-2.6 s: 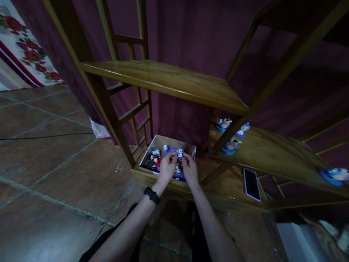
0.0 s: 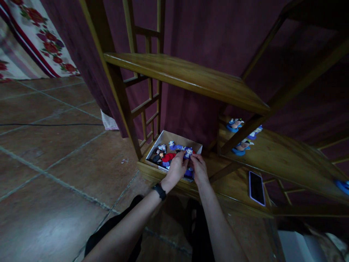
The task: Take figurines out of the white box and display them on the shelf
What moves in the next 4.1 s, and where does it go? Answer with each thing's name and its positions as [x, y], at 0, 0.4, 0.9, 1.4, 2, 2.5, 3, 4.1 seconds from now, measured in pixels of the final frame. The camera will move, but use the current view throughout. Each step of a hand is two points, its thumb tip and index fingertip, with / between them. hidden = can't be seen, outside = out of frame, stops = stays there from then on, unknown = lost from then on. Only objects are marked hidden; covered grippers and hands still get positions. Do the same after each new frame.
white and purple figurine on a round base: [188, 154] [187, 154] [191, 154] [195, 158] [193, 156] [186, 155] [184, 154] [181, 152]
left hand: [187, 160]/[188, 151] [185, 156]/[187, 153] [186, 162]/[190, 152] [188, 166]/[193, 156] [187, 163]/[192, 155] [187, 157]/[185, 156] [184, 155]/[181, 154] [179, 154]/[179, 153]
right hand: [192, 156]/[192, 156] [191, 157]/[191, 156] [190, 159]/[192, 157] [191, 161]/[193, 157] [191, 161]/[193, 159] [190, 158]/[191, 157] [187, 158]/[188, 157] [185, 161]/[182, 154]

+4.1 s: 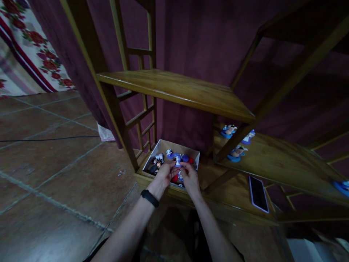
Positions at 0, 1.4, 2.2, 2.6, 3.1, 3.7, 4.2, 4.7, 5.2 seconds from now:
white and purple figurine on a round base: [178, 162] [183, 162] [182, 159] [181, 158] [183, 157] [185, 160] [187, 161] [186, 160] [181, 160]
left hand: [177, 163]/[176, 163] [182, 169]/[182, 162] [181, 162]/[180, 162] [178, 161]/[180, 160] [184, 163]/[180, 159] [184, 167]/[182, 161] [181, 169]/[186, 162] [184, 167]/[183, 161] [181, 165]/[177, 161]
right hand: [183, 170]/[180, 164] [186, 167]/[188, 165] [186, 165]/[185, 163] [185, 166]/[183, 160] [187, 165]/[187, 161] [187, 165]/[187, 164] [185, 164]/[184, 163] [187, 164]/[187, 164] [184, 166]/[183, 162]

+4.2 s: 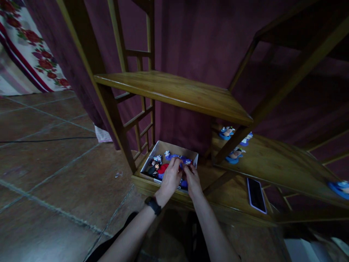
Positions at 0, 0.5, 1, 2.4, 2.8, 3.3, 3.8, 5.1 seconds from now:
white and purple figurine on a round base: [186, 163] [184, 162] [179, 161] [181, 163] [179, 163] [182, 166] stops
left hand: [179, 171]/[185, 164] [182, 169]/[181, 163] [180, 167]/[175, 162] [182, 170]/[179, 165] [181, 171]/[176, 166] [183, 173]/[179, 169] [182, 167]/[179, 165] [178, 171]/[182, 167]
right hand: [184, 166]/[183, 165] [186, 166]/[185, 166] [183, 168]/[182, 164] [185, 168]/[185, 167] [183, 169]/[184, 168] [186, 172]/[187, 171] [186, 167]/[186, 167] [181, 167]/[183, 166]

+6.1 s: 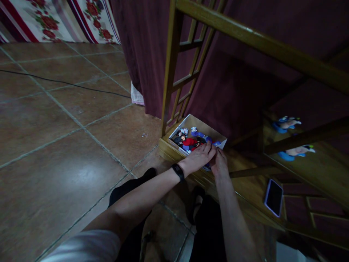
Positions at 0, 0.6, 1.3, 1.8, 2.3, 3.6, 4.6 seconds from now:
white and purple figurine on a round base: [216, 146] [219, 146] [220, 147] [220, 147] [214, 144] [210, 141] [211, 143]
left hand: [208, 155]/[215, 148] [209, 156]/[217, 150] [210, 156]/[216, 151] [210, 156]/[217, 152] [207, 152]/[212, 148] [208, 145]/[207, 141] [208, 141]/[208, 144]

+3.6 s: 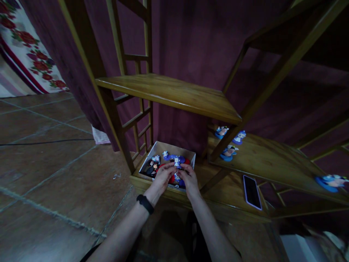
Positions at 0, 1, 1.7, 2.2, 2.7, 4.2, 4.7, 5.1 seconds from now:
left hand: [177, 168]/[176, 164] [176, 164]/[177, 167] [178, 168]/[176, 165] [177, 169]/[176, 166] [179, 171]/[176, 168] [179, 171]/[176, 170] stops

